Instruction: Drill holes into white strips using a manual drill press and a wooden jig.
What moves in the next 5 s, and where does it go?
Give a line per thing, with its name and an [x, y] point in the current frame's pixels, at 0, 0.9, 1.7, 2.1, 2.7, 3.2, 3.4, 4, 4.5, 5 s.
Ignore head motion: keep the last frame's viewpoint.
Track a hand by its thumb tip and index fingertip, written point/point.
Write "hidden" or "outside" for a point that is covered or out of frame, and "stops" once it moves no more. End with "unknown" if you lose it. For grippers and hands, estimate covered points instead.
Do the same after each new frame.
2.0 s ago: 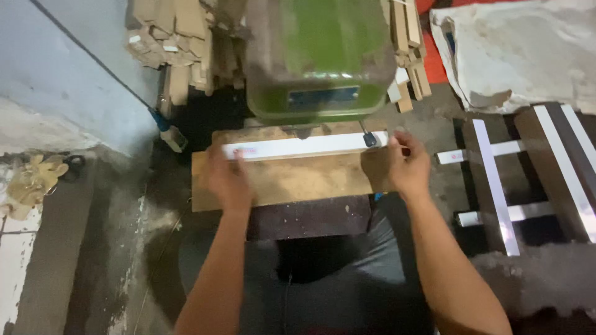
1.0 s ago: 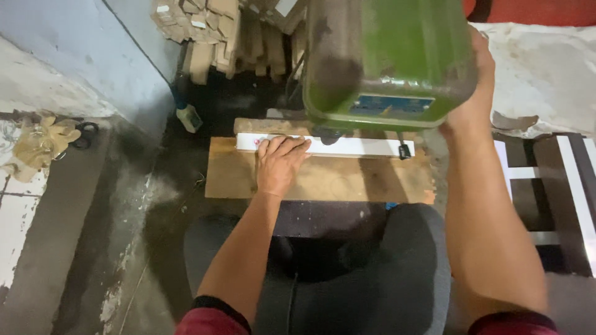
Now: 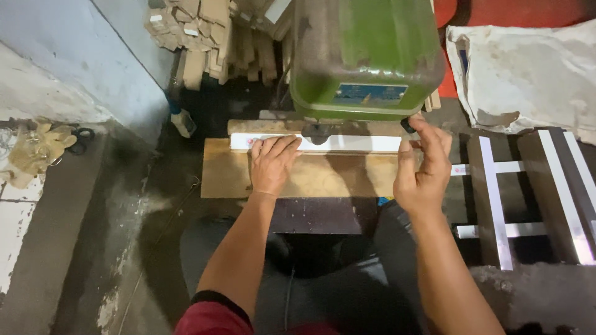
white strip with red logo: [317, 144] [319, 143] [323, 144] [356, 144] [352, 143] [352, 142] [353, 141] [356, 144] stops
drill press feed handle with black knobs: [408, 124] hidden [391, 139] [391, 139] [391, 139] [398, 133] [401, 130] [414, 118] [408, 123] [421, 113]
left hand: [302, 153]/[301, 140] [301, 152]/[303, 142] [244, 145]/[233, 148] [273, 146]/[272, 141] [276, 145]/[267, 135] [300, 156]/[307, 144] [301, 156]/[307, 143] [303, 158]/[308, 145] stops
right hand: [406, 145]/[411, 122] [399, 88]/[395, 80] [406, 149]/[407, 149] [436, 151]/[433, 153] [436, 138]/[436, 135] [371, 121]/[374, 125] [383, 79]/[386, 77] [413, 132]/[418, 113] [411, 137]/[412, 121] [418, 116]/[419, 104]

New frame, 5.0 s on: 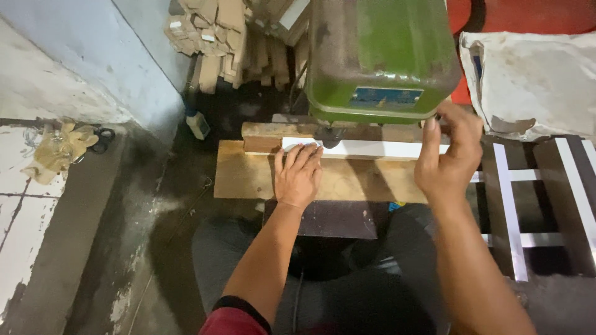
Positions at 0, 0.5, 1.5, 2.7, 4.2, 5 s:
white strip with red logo: [369, 149] [370, 149] [404, 150] [399, 148] [401, 156] [401, 155]
drill press feed handle with black knobs: [435, 117] [420, 129] [400, 145] hidden [422, 128] [416, 136]
left hand: [317, 164]/[322, 149] [316, 165]/[321, 150] [316, 151]/[319, 148] stops
right hand: [432, 119]/[433, 107] [425, 61]/[416, 58] [482, 154]/[472, 161] [380, 116]/[382, 120] [419, 145]/[430, 123] [458, 46]/[438, 38]

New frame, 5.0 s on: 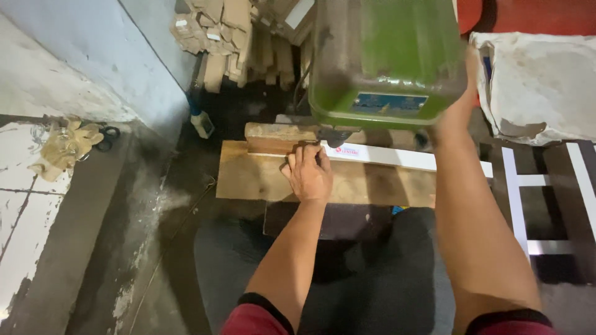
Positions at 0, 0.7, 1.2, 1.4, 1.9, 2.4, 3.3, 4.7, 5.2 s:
white strip with red logo: [406, 159] [405, 158] [305, 150] [296, 147] [299, 146] [293, 146] [292, 146] [297, 145] [289, 146]
drill press feed handle with black knobs: [421, 140] [408, 146] [408, 146] [408, 146] [408, 146] [399, 146] [446, 122] hidden [405, 147]
left hand: [321, 153]/[321, 153] [320, 150]/[321, 148] [219, 151]/[216, 148] [210, 149]/[206, 146] [229, 142]/[216, 133] [323, 157]/[324, 147] [323, 157]/[319, 144] [322, 159]/[322, 145] [215, 138]/[198, 139]
right hand: [467, 49]/[447, 40] [485, 168]/[482, 173] [382, 164]/[389, 164] [375, 157]/[379, 154] [383, 156]/[387, 153] [402, 149]/[396, 150] [448, 139]/[442, 120] [414, 131]/[407, 132] [371, 163]/[370, 164]

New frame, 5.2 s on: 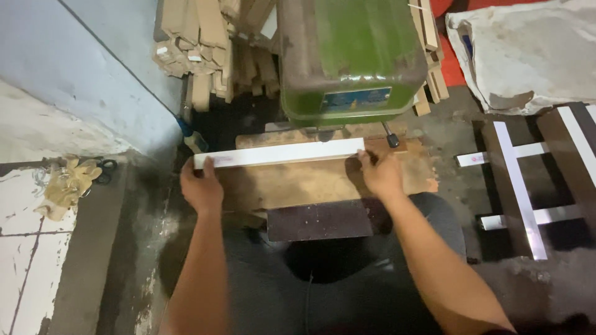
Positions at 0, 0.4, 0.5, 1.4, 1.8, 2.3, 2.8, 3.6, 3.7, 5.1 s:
white strip with red logo: [279, 154] [252, 157] [251, 156] [248, 156] [247, 155] [247, 157] [247, 158] [250, 157] [250, 157] [337, 161]
drill press feed handle with black knobs: [391, 139] [391, 139] [391, 139] [386, 140] [388, 131] [373, 136] [407, 122] [384, 142] [388, 142] [395, 139]
left hand: [207, 157]/[191, 160] [181, 163]/[163, 165] [180, 163]/[163, 165] [321, 171]/[314, 151] [317, 167]/[312, 149] [317, 170]/[313, 151] [317, 171]/[315, 151] [317, 170]/[316, 149] [318, 169]/[316, 150] [266, 174]/[261, 165]
right hand: [362, 159]/[361, 160] [333, 155]/[333, 152] [333, 154]/[332, 151] [392, 145]/[388, 151] [372, 93]/[367, 94] [414, 87]/[414, 66] [405, 140]/[410, 122] [417, 51]/[418, 46] [415, 45]/[415, 33] [425, 144]/[423, 153]

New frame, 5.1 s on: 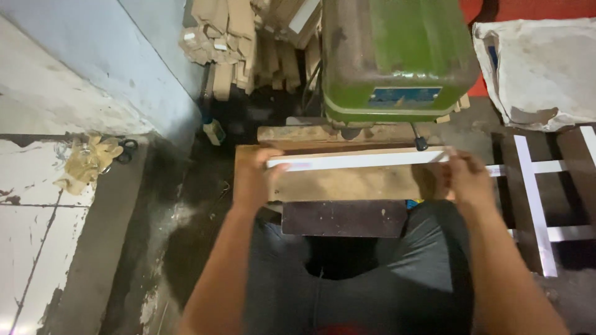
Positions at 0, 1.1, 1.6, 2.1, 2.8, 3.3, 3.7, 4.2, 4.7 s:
white strip with red logo: [359, 159] [398, 145] [398, 146] [399, 147] [309, 151] [292, 147] stops
drill press feed handle with black knobs: [420, 141] [420, 141] [421, 137] [417, 145] [418, 144] [418, 144] [418, 144] [421, 133] [429, 133]
left hand: [287, 167]/[282, 158] [331, 146]/[332, 139] [329, 150]/[330, 139] [328, 150]/[332, 138] [236, 151]/[231, 146] [334, 156]/[330, 135] [332, 150]/[335, 137] stops
right hand: [449, 149]/[445, 158] [471, 139]/[475, 133] [401, 139]/[417, 152] [435, 145]/[423, 142] [386, 160]/[387, 148] [364, 152]/[368, 139] [391, 146]/[394, 138] [407, 127]/[414, 129] [417, 127]/[409, 130]

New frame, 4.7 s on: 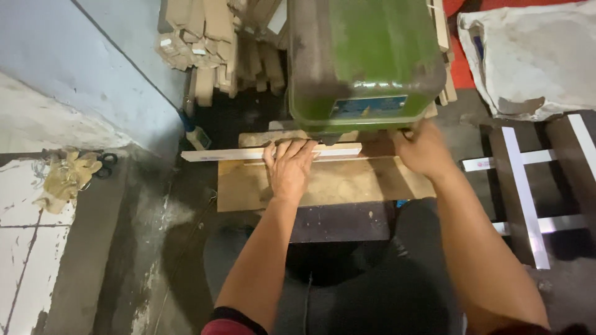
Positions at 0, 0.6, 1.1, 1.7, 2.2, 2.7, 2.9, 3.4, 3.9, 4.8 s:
white strip with red logo: [271, 152] [271, 169] [528, 326] outside outside outside outside hidden hidden hidden
drill press feed handle with black knobs: [408, 134] [402, 140] [396, 146] stops
white strip with red logo: [525, 196] [525, 196] [525, 196] [525, 196] [525, 196] [525, 196] [525, 196] [522, 179] [552, 166] [394, 178]
left hand: [313, 155]/[314, 144] [270, 182]/[279, 166] outside outside outside outside outside [518, 234]/[512, 230] [533, 234]/[520, 224] [299, 181]/[290, 185]
right hand: [395, 129]/[388, 132] [489, 241]/[475, 225] outside unknown

